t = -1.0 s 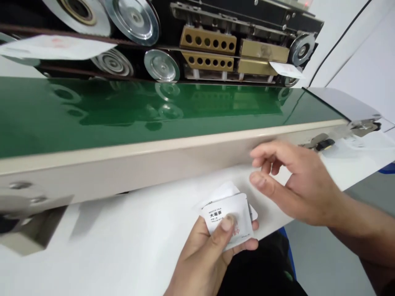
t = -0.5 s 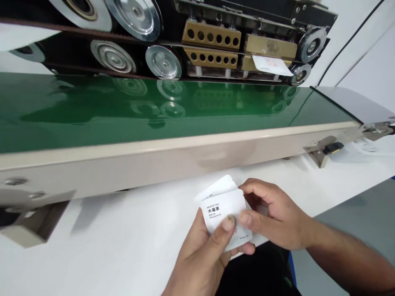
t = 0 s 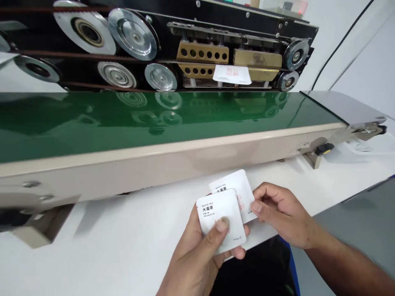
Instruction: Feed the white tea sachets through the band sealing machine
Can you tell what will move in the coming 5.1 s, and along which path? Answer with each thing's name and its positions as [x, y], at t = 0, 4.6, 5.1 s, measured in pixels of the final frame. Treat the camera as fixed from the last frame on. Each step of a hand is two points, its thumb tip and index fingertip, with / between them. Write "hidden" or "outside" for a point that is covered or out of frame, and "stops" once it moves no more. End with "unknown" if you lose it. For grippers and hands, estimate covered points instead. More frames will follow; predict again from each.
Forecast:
white tea sachet: hidden [315, 77] [306, 79]
right hand: [250, 207]/[254, 211] [318, 71]/[318, 73] [307, 69]/[304, 74]

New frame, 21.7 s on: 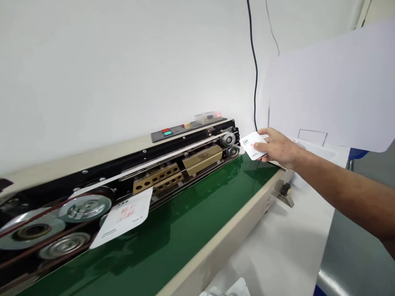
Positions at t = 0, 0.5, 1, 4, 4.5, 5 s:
white tea sachet: [254, 146] [237, 151] hidden hidden hidden hidden
white tea sachet: hidden hidden hidden [246, 142] [230, 155] [230, 155]
right hand: [254, 146]/[257, 135] [236, 148]/[238, 140] outside/[243, 285] [242, 136]/[244, 138] [240, 169]/[242, 162] outside/[221, 276]

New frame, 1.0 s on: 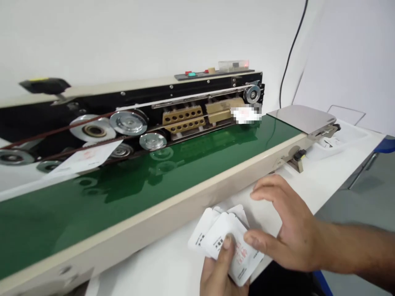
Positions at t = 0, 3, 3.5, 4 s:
white tea sachet: hidden [268, 103] [256, 99] [256, 99]
right hand: [249, 232]/[251, 200] [267, 94]/[267, 98] [264, 116]/[268, 110] [233, 237]/[232, 193]

